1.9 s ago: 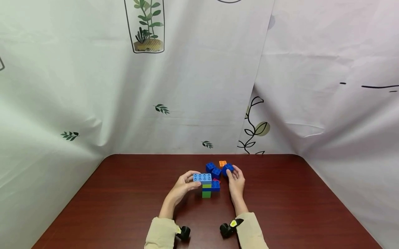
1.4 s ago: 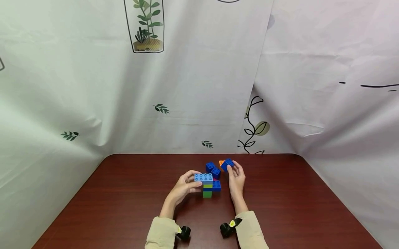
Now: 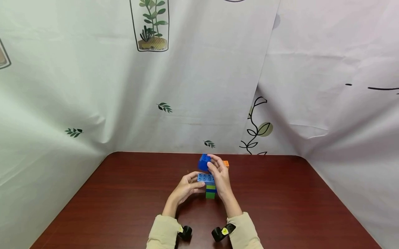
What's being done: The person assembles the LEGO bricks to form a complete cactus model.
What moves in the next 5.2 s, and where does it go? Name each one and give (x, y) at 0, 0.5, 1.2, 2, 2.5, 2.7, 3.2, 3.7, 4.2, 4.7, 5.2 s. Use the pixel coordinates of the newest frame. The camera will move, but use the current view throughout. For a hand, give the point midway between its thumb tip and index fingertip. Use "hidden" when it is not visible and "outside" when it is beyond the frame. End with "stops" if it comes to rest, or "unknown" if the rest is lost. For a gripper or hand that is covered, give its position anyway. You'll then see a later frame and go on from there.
blue square LEGO brick: (205, 163) (203, 165) (201, 166) (200, 170) (197, 173) stops
right hand: (206, 159) (203, 162) (202, 163) (198, 168) (195, 170) stops

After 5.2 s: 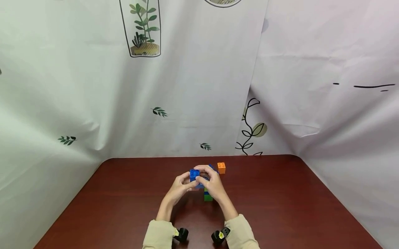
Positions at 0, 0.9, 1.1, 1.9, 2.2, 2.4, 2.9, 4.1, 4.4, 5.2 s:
partly built LEGO cactus: (206, 190) (206, 188) (203, 188) (200, 187) stops
blue square LEGO brick: (195, 176) (192, 174) (189, 174) (185, 173) stops
left hand: (195, 179) (192, 179) (190, 179) (185, 179) stops
right hand: (192, 174) (207, 165) (211, 166) (217, 176) (216, 178) (215, 179) (212, 184) (210, 188) (210, 186) (213, 182)

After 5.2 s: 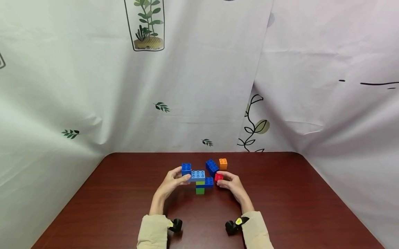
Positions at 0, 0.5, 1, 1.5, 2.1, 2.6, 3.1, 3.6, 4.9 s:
right hand: (215, 179) (216, 176) (219, 172) (211, 176) (210, 179) (209, 180) (209, 179) (208, 180) (210, 177)

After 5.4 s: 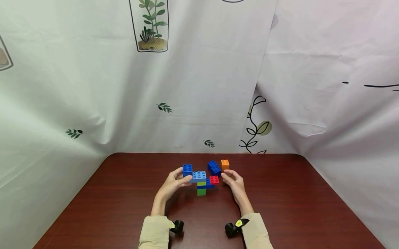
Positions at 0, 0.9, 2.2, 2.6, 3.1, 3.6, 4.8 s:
right hand: (221, 174) (216, 174) (215, 172) (217, 171) (220, 169) (221, 168) (219, 165)

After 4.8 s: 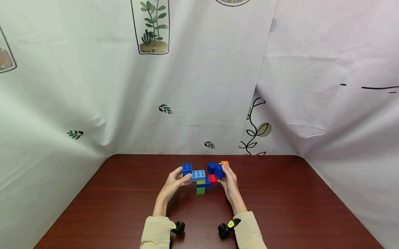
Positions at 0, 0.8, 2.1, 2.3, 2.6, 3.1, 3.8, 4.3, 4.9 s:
right hand: (219, 166) (215, 168) (214, 171) (215, 172) (218, 170) (222, 169) (227, 169) (228, 167) (223, 166)

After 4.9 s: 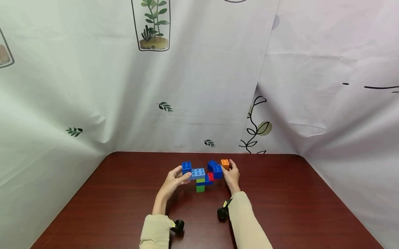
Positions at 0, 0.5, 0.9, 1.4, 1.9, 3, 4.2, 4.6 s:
orange LEGO brick: (225, 164) (225, 163) (225, 163) (228, 169) (228, 167) (218, 162) (207, 167) (207, 167)
right hand: (223, 164) (224, 163) (224, 163) (226, 169) (227, 166) (217, 160) (203, 167) (203, 167)

